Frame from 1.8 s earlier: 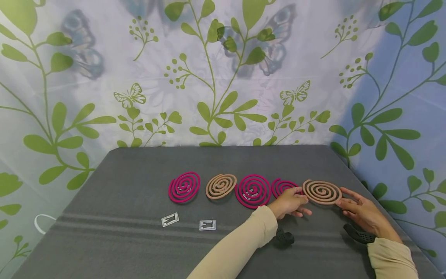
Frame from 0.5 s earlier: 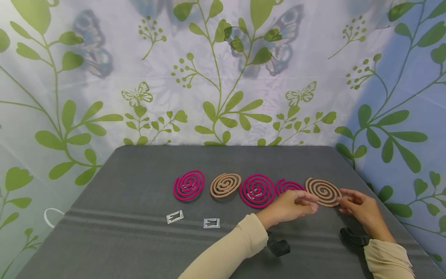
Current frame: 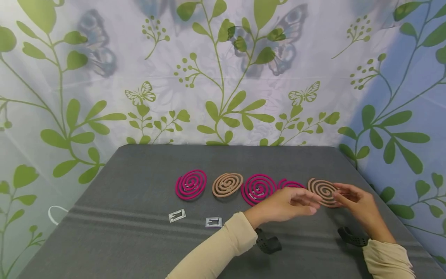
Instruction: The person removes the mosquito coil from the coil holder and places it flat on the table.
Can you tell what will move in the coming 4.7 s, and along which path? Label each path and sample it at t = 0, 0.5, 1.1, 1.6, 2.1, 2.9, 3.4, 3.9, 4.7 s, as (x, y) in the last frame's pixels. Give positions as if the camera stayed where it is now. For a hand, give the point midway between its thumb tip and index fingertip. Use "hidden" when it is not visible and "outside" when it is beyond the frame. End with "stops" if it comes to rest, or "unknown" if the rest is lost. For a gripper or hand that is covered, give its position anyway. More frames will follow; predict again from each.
left hand: (322, 208) (306, 207) (279, 200) (264, 191) (253, 190) (248, 195) (247, 194) (249, 195) (249, 187)
right hand: (336, 190) (320, 191) (301, 194) (289, 192) (280, 189) (275, 189) (275, 192) (275, 191) (283, 185)

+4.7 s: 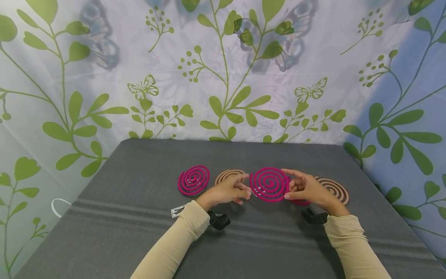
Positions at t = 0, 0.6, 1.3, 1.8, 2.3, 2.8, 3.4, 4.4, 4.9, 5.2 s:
pink spiral mosquito coil: (269, 184) (265, 183) (255, 194) (253, 200) (251, 204) (249, 210) (248, 214) stops
left hand: (252, 185) (251, 180) (240, 191) (238, 198) (236, 202) (235, 207) (233, 214) (232, 215) (232, 213) (229, 208)
right hand: (287, 183) (283, 183) (272, 194) (269, 200) (268, 203) (267, 208) (266, 211) (266, 213) (266, 211) (267, 206)

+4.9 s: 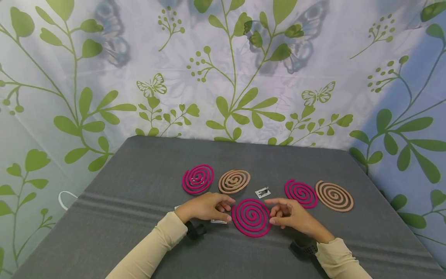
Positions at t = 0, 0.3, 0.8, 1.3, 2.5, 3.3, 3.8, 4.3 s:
left hand: (235, 213) (233, 208) (232, 191) (230, 177) (224, 183) (223, 185) (224, 182) (227, 180)
right hand: (270, 212) (271, 208) (268, 197) (259, 187) (249, 183) (249, 183) (250, 182) (253, 179)

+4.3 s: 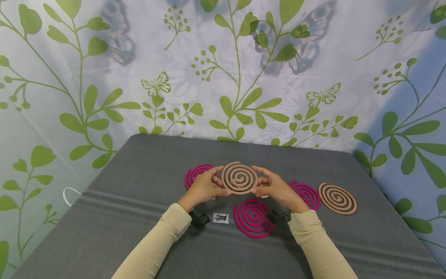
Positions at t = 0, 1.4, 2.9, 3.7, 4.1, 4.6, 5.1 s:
tan spiral mosquito coil: (239, 178) (237, 178) (262, 192) (277, 205) (285, 211) (292, 216) (296, 222)
left hand: (230, 180) (229, 180) (254, 193) (267, 205) (274, 210) (280, 218) (284, 224)
right hand: (256, 179) (253, 180) (279, 192) (293, 204) (300, 209) (308, 214) (314, 219)

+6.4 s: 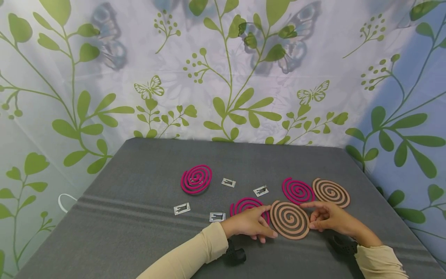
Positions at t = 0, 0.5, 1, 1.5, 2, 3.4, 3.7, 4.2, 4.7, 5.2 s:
left hand: (277, 222) (278, 226) (269, 222) (255, 201) (238, 189) (203, 166) (196, 165) (189, 166) (186, 169) (185, 171)
right hand: (309, 217) (304, 210) (291, 204) (275, 198) (263, 191) (239, 184) (234, 183) (226, 182) (218, 176) (212, 172)

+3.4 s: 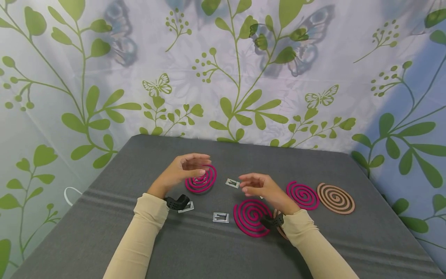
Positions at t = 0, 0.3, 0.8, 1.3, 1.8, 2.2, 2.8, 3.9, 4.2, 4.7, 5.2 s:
pink spiral mosquito coil: (201, 179) (201, 179) (201, 179) (201, 179) (201, 179) (200, 178) (199, 179) (199, 173) (199, 170) (203, 167) (209, 166)
left hand: (210, 166) (203, 165) (195, 166) (191, 168) (190, 170) (188, 172) (188, 176) (187, 172) (188, 169) (192, 167) (199, 165)
right hand: (245, 185) (240, 184) (232, 182) (223, 176) (217, 172) (214, 175) (214, 177) (215, 171) (217, 167) (220, 165) (227, 165)

